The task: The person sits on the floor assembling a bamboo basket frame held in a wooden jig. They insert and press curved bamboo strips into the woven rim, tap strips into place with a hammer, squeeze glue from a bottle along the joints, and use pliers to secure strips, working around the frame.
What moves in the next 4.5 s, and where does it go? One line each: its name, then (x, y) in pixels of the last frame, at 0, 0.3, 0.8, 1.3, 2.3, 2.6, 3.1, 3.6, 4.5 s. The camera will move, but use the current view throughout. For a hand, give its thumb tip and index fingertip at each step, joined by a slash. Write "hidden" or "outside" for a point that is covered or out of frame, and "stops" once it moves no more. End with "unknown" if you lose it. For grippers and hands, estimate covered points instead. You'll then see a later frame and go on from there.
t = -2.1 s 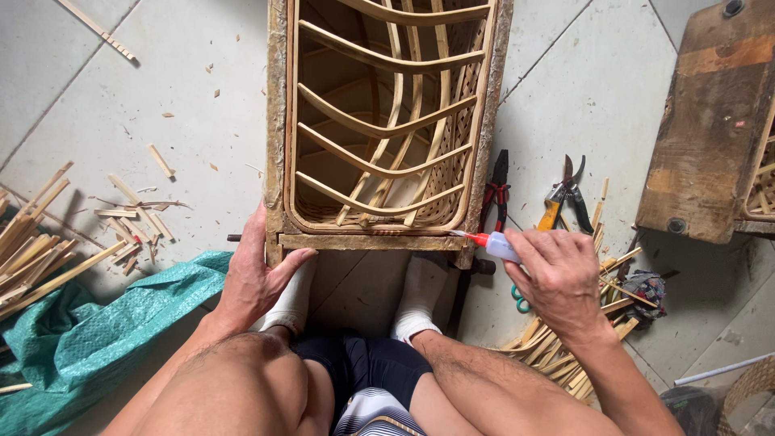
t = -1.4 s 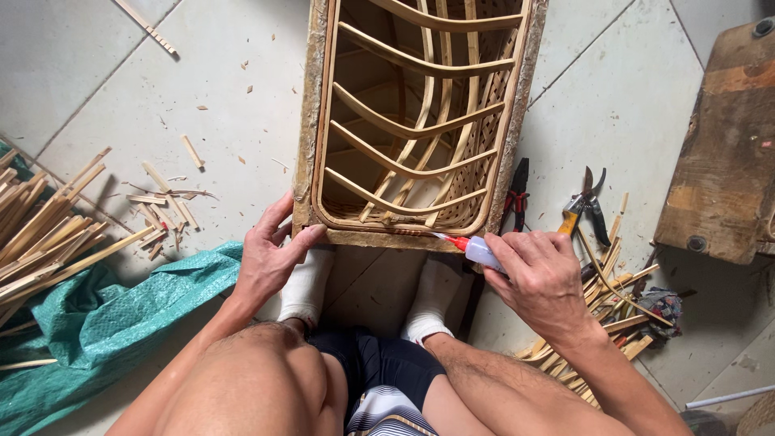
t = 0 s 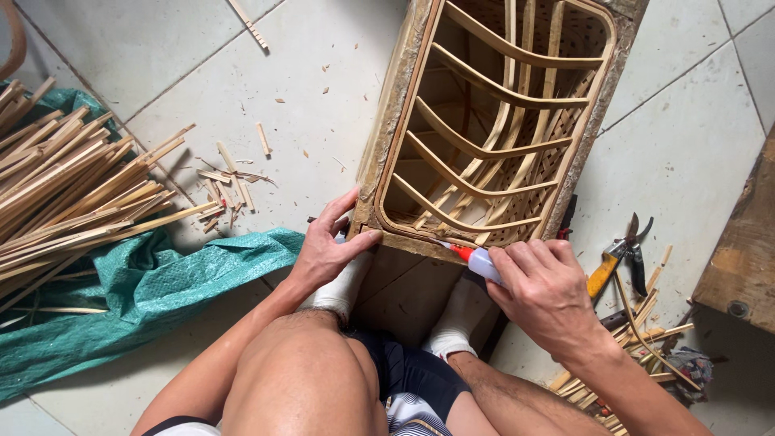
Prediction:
small white glue bottle with red nozzle: (481, 262) (460, 256) (465, 255) (449, 248) (412, 153) (432, 106) (429, 90) (451, 28) outside
left hand: (375, 237)/(360, 186) (377, 234)/(361, 185) (377, 234)/(361, 185) (377, 233)/(362, 185) (372, 211)/(368, 182) (373, 213)/(368, 183) (373, 215)/(370, 183) (372, 218)/(369, 184) (370, 223)/(366, 186)
right hand: (492, 281)/(493, 250) (472, 273)/(474, 245) (473, 272)/(477, 241) (461, 268)/(464, 241) (432, 147)/(409, 125) (446, 93)/(430, 81) (448, 70)/(432, 61) (473, 5)/(453, 1) outside

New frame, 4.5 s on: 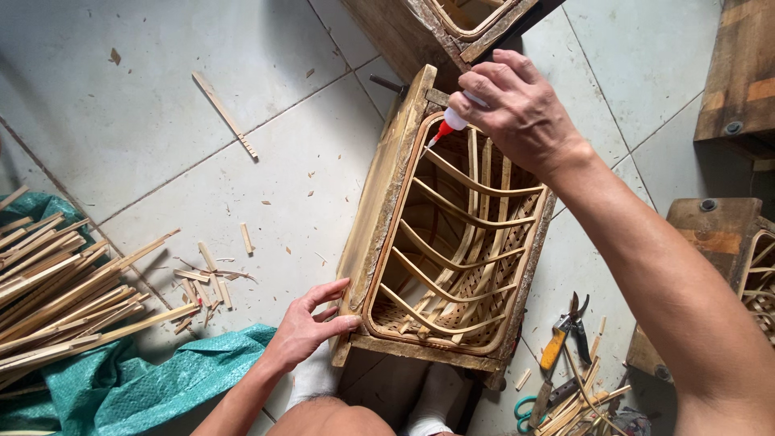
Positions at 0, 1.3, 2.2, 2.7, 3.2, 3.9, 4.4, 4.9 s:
small white glue bottle with red nozzle: (457, 117) (505, 139) (550, 163) (562, 169) (565, 176) (537, 248) (528, 282) (519, 307)
left hand: (355, 321)/(348, 281) (343, 324)/(338, 291) (338, 327)/(336, 295) (334, 325)/(333, 297) (330, 324)/(330, 299) (318, 325)/(319, 302) (318, 323)/(318, 302) (324, 323)/(323, 300)
right hand: (470, 100)/(458, 98) (509, 153)/(517, 131) (552, 171)/(563, 157) (568, 180)/(577, 164) (569, 185)/(580, 172) (546, 244)/(524, 246) (536, 277)/(515, 279) (523, 308)/(506, 305)

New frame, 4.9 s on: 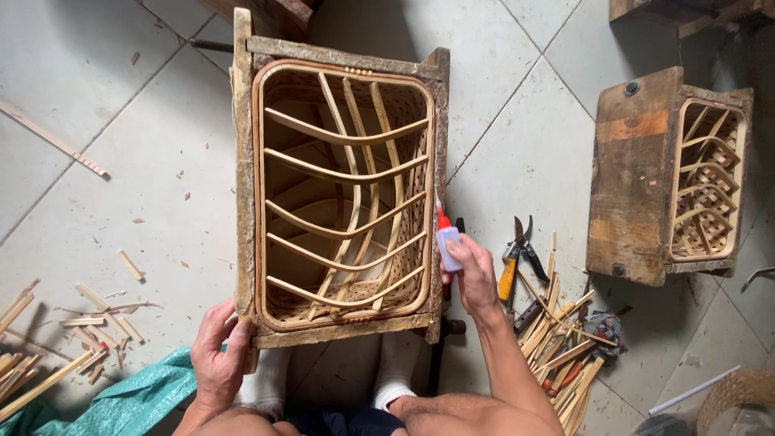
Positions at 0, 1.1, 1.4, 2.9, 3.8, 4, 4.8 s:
small white glue bottle with red nozzle: (449, 245) (444, 333) (441, 333) (443, 313) (421, 316) (407, 317) (378, 322)
left hand: (246, 321)/(241, 297) (240, 331)/(236, 306) (274, 366)/(240, 315) (275, 340)/(242, 302) (284, 346)/(246, 295) (271, 317)/(254, 277) (280, 317)/(258, 274)
right hand: (451, 245)/(440, 245) (447, 334)/(435, 338) (443, 332)/(433, 338) (458, 323)/(451, 299) (435, 329)/(428, 303) (422, 330)/(415, 302) (393, 337)/(388, 309)

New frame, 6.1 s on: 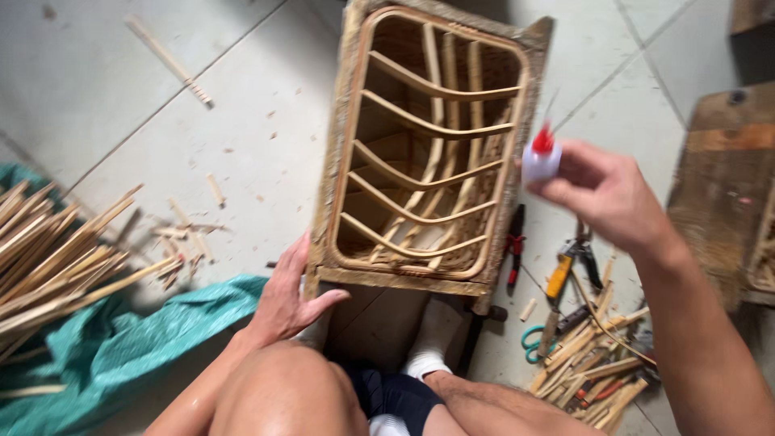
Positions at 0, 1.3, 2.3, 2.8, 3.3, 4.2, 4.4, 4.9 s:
small white glue bottle with red nozzle: (540, 160) (501, 32) (533, 41) (381, 89) (366, 78) (369, 40) (371, 27) (380, 5)
left hand: (341, 291)/(310, 231) (327, 253)/(303, 210) (320, 253)/(302, 217) (320, 241)/(307, 210) (323, 242)/(308, 211) (327, 245)/(309, 211) stops
right hand: (537, 190)/(523, 156) (511, 49)/(515, 20) (535, 58)/(542, 29) (401, 76)/(374, 59) (382, 65)/(364, 50) (379, 26)/(366, 10) (384, 7)/outside outside

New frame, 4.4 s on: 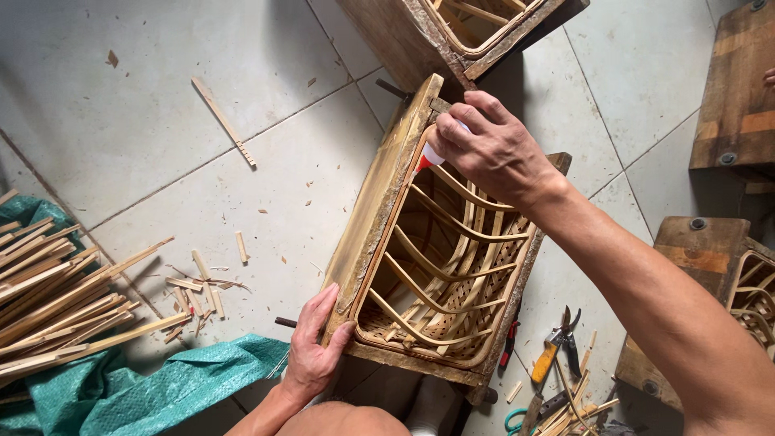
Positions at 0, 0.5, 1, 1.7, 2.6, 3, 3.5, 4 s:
small white glue bottle with red nozzle: (432, 153) (441, 136) (575, 172) (515, 286) (502, 322) (489, 356) (548, 305) (553, 304)
left hand: (350, 326)/(336, 287) (348, 327)/(334, 289) (337, 331)/(326, 291) (323, 296)/(317, 268) (322, 292)/(320, 267) (319, 292)/(317, 269) (304, 276)/(312, 265) (313, 347)/(303, 306)
right hand: (446, 141)/(438, 130) (456, 121)/(444, 113) (566, 191)/(581, 165) (521, 283)/(495, 289) (501, 318)/(480, 331) (487, 351)/(471, 364) (535, 300)/(543, 301) (539, 292)/(557, 287)

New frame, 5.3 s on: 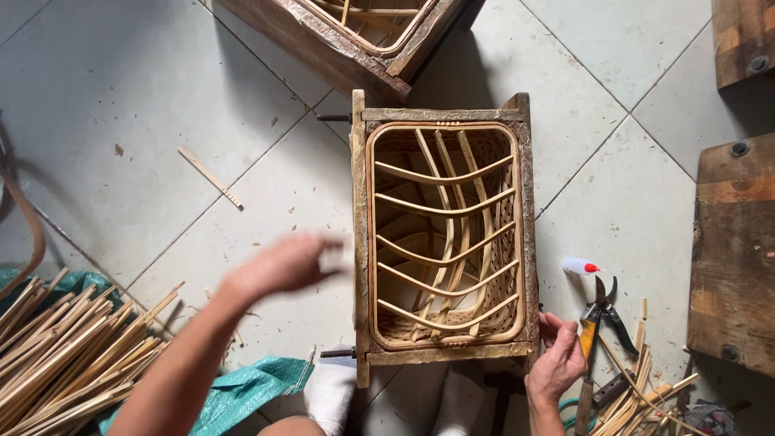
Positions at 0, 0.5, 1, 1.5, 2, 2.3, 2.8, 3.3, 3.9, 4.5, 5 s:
small white glue bottle with red nozzle: (578, 266) (578, 266) (578, 266) (578, 266) (578, 266) (578, 266) (578, 266) (578, 266) (578, 266) (654, 354) (666, 356)
wooden jig holding basket with curved bamboo ribs: (444, 234) (441, 245) (431, 265) (440, 219) (354, 173) (400, 157) (441, 200) (521, 229) stops
large dark wooden jig with basket: (351, 30) (345, 9) (439, 2) (532, 67) stops
pruning shears with yellow and black handles: (599, 315) (599, 315) (599, 315) (599, 315) (599, 315) (599, 315) (595, 329) (588, 339) (642, 375) stops
left hand: (347, 270)/(346, 245) (346, 30)/(332, 45) outside (386, 164)/(350, 150) (231, 190)/(204, 184) unknown
right hand: (574, 324)/(551, 314) (570, 353)/(544, 345) (587, 364)/(552, 357) (495, 396)/(480, 383) (430, 297)/(437, 269) (317, 251)/(328, 193) (553, 351)/(606, 340) (563, 367)/(591, 362) (583, 343)/(625, 334) (639, 332)/(664, 332) (627, 358)/(670, 365)

